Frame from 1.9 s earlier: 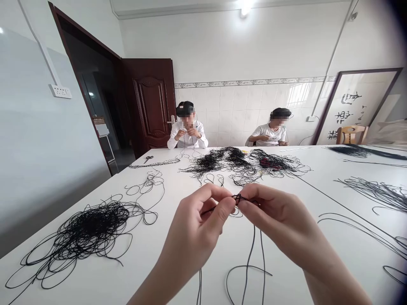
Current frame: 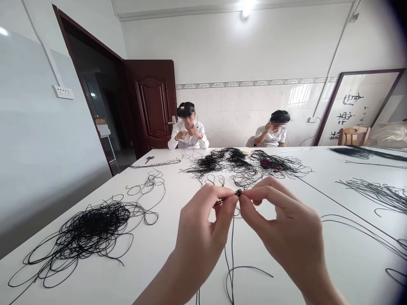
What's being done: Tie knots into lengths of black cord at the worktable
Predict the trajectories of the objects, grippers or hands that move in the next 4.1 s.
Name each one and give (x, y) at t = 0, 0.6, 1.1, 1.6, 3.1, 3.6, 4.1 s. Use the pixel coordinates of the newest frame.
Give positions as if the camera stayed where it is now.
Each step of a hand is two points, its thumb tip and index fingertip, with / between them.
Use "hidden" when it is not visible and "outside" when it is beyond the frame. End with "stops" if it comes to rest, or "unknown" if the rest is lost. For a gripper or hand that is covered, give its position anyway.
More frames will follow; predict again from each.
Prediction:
black cord being knotted: (238, 193) (182, 167) (216, 184) (234, 206) (229, 192) (246, 213) (254, 229)
left hand: (231, 196)/(236, 204) (183, 164)/(181, 172) (208, 178)/(211, 192) (234, 196)/(230, 215) (226, 187)/(226, 200) (243, 218)/(244, 226) (253, 228)/(250, 239)

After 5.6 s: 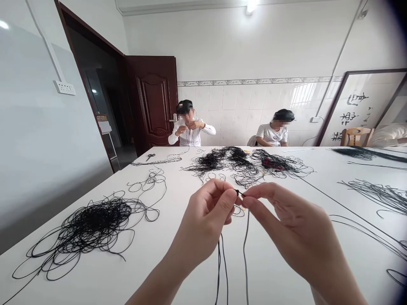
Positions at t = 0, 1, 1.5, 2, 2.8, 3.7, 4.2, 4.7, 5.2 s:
black cord being knotted: (238, 194) (248, 201) (252, 208) (254, 203) (251, 207) (242, 203) (239, 201) (240, 201) (246, 203)
left hand: (236, 188)/(236, 204) (248, 194)/(249, 210) (250, 198)/(263, 208) (242, 204)/(254, 206) (243, 204)/(249, 214) (240, 204)/(232, 218) (235, 204)/(228, 218) (236, 202)/(238, 221) (229, 203)/(240, 210)
right hand: (245, 197)/(244, 202) (274, 197)/(265, 208) (248, 207)/(247, 215) (257, 202)/(263, 218) (254, 204)/(255, 198) (261, 227)/(262, 236) (247, 220)/(249, 231) (247, 221)/(246, 238) (268, 222)/(260, 207)

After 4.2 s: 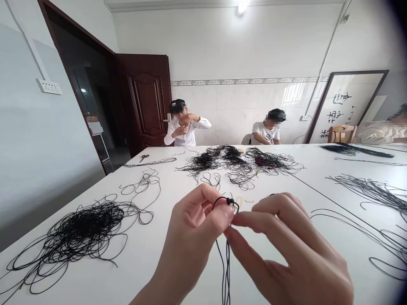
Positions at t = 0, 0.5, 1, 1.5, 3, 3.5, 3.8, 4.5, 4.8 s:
black cord being knotted: (230, 202) (230, 201) (236, 203) (243, 218) (232, 206) (233, 206) (242, 213) (240, 216) (240, 216)
left hand: (227, 204)/(218, 219) (227, 203)/(228, 222) (220, 204)/(230, 211) (235, 227)/(234, 226) (229, 208)/(228, 223) (227, 207)/(229, 220) (231, 216)/(234, 227) (236, 216)/(230, 233) (228, 218)/(228, 232)
right hand: (238, 220)/(240, 232) (238, 221)/(237, 240) (259, 222)/(250, 207) (254, 215)/(251, 219) (237, 228)/(245, 263) (234, 239)/(240, 279) (255, 226)/(243, 214) (249, 214)/(246, 220) (249, 220)/(244, 218)

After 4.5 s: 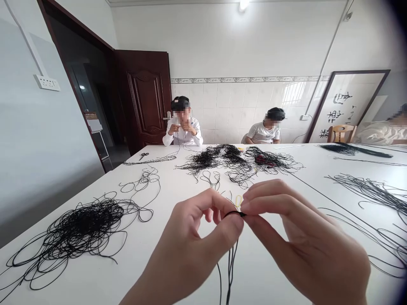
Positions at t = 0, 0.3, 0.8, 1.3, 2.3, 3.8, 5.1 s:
black cord being knotted: (241, 214) (241, 214) (239, 211) (235, 208) (228, 197) (246, 220) (234, 209)
left hand: (237, 214)/(232, 231) (229, 216)/(229, 229) (225, 217)/(228, 230) (226, 213)/(228, 225) (213, 203)/(226, 208) (239, 225)/(239, 236) (224, 215)/(225, 225)
right hand: (250, 212)/(248, 218) (251, 218)/(246, 216) (266, 208)/(263, 209) (235, 227)/(245, 262) (249, 232)/(247, 235) (256, 221)/(252, 225) (238, 229)/(239, 247)

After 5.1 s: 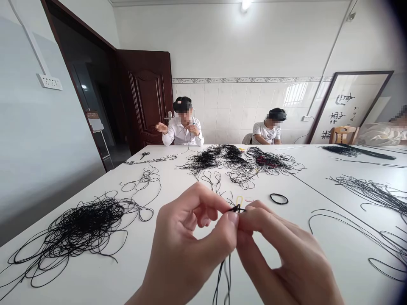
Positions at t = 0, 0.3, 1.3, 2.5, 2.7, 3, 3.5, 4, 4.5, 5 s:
black cord being knotted: (236, 208) (237, 211) (243, 191) (239, 202) (237, 202) (215, 226) (228, 200) (230, 199) (226, 197) (236, 196)
left hand: (226, 214)/(227, 224) (228, 220)/(231, 232) (234, 200)/(241, 212) (238, 199)/(238, 211) (233, 203)/(231, 215) (218, 231)/(208, 235) (224, 194)/(221, 205) (226, 195)/(213, 214) (225, 181)/(222, 192) (237, 199)/(236, 207)
right hand: (240, 229)/(241, 247) (241, 231)/(243, 258) (242, 196)/(234, 201) (244, 197)/(242, 210) (247, 191)/(245, 202) (258, 168)/(254, 174) (235, 230)/(235, 237) (240, 201)/(234, 202) (252, 205)/(245, 210) (251, 200)/(245, 206)

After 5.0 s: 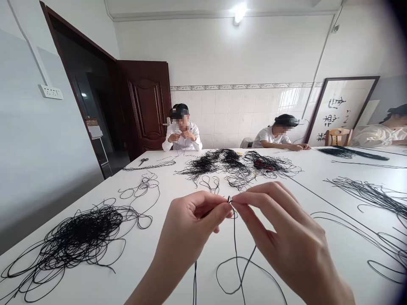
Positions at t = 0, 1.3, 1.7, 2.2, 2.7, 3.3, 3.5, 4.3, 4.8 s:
black cord being knotted: (230, 201) (225, 199) (238, 217) (229, 201) (236, 202) (213, 193) (197, 200) (177, 215) (192, 222)
left hand: (231, 203)/(231, 212) (222, 193)/(219, 207) (235, 213)/(230, 226) (223, 195)/(223, 206) (230, 202)/(233, 212) (210, 189)/(210, 204) (196, 200)/(197, 208) (177, 210)/(177, 208) (191, 215)/(193, 213)
right hand: (243, 205)/(238, 210) (239, 211)/(239, 219) (236, 202)/(235, 207) (227, 210)/(227, 209) (233, 195)/(241, 184) (222, 195)/(217, 196) (200, 201)/(201, 207) unknown

